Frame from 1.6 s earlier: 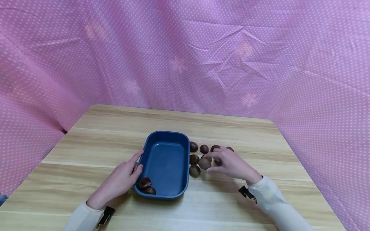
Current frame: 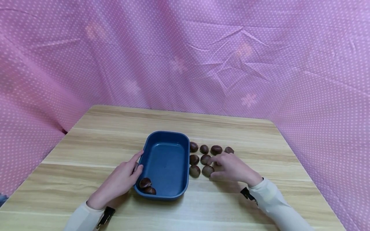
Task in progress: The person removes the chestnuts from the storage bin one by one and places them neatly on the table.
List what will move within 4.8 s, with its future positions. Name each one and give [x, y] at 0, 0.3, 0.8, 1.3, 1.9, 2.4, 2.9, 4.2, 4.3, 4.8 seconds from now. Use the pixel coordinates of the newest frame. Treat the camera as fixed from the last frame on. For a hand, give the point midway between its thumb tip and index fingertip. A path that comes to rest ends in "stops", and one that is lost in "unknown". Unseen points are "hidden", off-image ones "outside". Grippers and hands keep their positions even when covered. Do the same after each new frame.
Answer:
dark brown chestnut: [149, 191] [149, 191] [149, 191] [149, 191] [149, 191] [149, 191] [149, 190] [195, 164] [203, 163] [225, 165]
right hand: [208, 171] [208, 168] [201, 159] [173, 166] [151, 182] [150, 191] [149, 191] [192, 168] [199, 165] [222, 166]

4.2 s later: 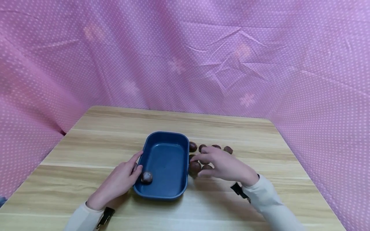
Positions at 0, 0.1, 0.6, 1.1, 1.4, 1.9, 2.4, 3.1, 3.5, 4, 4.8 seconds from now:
dark brown chestnut: [195, 166] [203, 165] [225, 166] [224, 172] [223, 175] stops
brown chestnut with pale patch: [146, 178] [146, 178] [146, 178] [146, 178] [146, 178] [146, 178] [146, 178] [146, 178] [149, 185] [155, 179] [212, 163]
right hand: [192, 169] [199, 167] [222, 167] [223, 176] [224, 179] [219, 172] [192, 165] [144, 176] [144, 186] [148, 178] [206, 163]

